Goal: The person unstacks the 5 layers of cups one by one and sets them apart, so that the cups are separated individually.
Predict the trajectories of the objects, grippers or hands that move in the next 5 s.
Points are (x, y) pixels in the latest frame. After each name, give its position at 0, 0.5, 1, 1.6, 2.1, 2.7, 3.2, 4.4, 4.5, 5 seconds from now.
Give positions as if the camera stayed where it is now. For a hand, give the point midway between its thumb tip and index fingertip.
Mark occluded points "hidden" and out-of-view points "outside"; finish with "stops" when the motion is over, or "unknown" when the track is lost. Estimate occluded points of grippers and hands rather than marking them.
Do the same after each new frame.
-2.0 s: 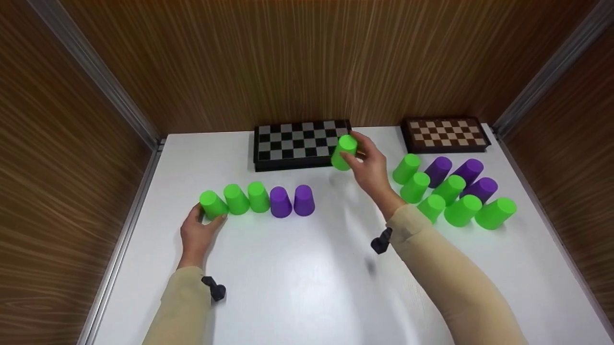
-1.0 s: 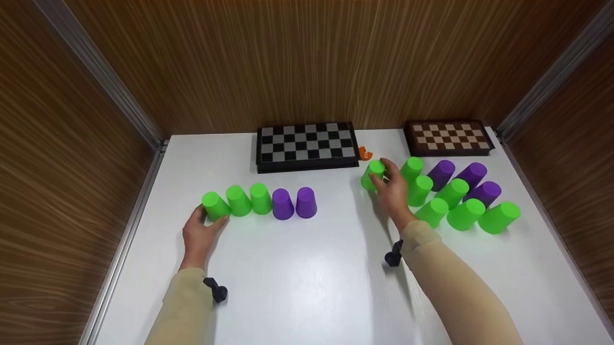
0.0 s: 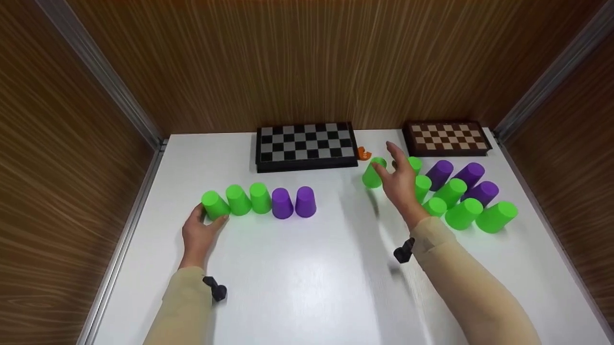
purple plastic cup: (305, 201) (305, 201) (305, 201) (325, 196) (375, 190) (381, 191) stops
right hand: (384, 150) (336, 165) (309, 188) (333, 186) (383, 180) (390, 182) (390, 181) (317, 179) (306, 182) (284, 192)

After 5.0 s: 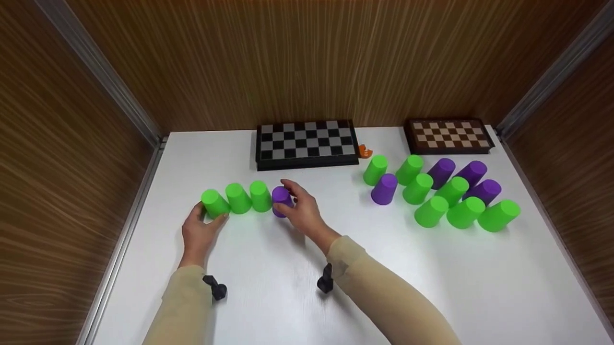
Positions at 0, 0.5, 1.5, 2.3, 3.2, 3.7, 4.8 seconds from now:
purple plastic cup: (281, 200) (291, 202) (373, 208) (391, 212) stops
right hand: (284, 190) (294, 192) (380, 198) (398, 203) (400, 180) (326, 167) (262, 190)

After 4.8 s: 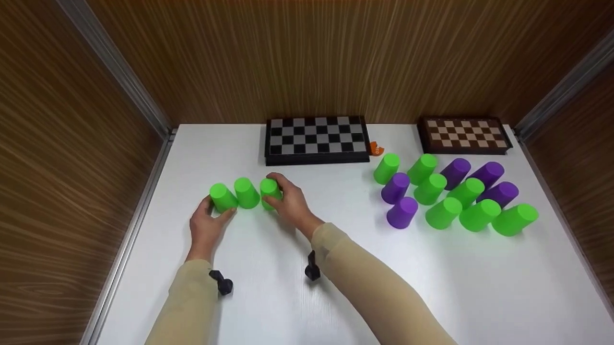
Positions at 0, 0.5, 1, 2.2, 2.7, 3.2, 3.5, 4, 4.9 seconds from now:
green plastic cup: (270, 193) (304, 184) (346, 173) (350, 169) stops
green plastic cup: (247, 193) (247, 193) (247, 193) (247, 193) (247, 193) (245, 191) (245, 191) (267, 194) (348, 204)
right hand: (271, 185) (307, 176) (351, 163) (336, 143) (273, 173) (251, 185) (248, 183) (268, 186) (354, 197)

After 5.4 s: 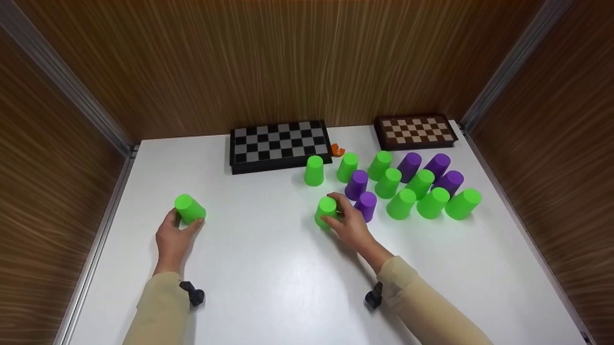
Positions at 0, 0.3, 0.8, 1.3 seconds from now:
green plastic cup: (190, 208) (189, 207) (246, 190) (293, 188)
left hand: (197, 211) (197, 211) (252, 191) (300, 188)

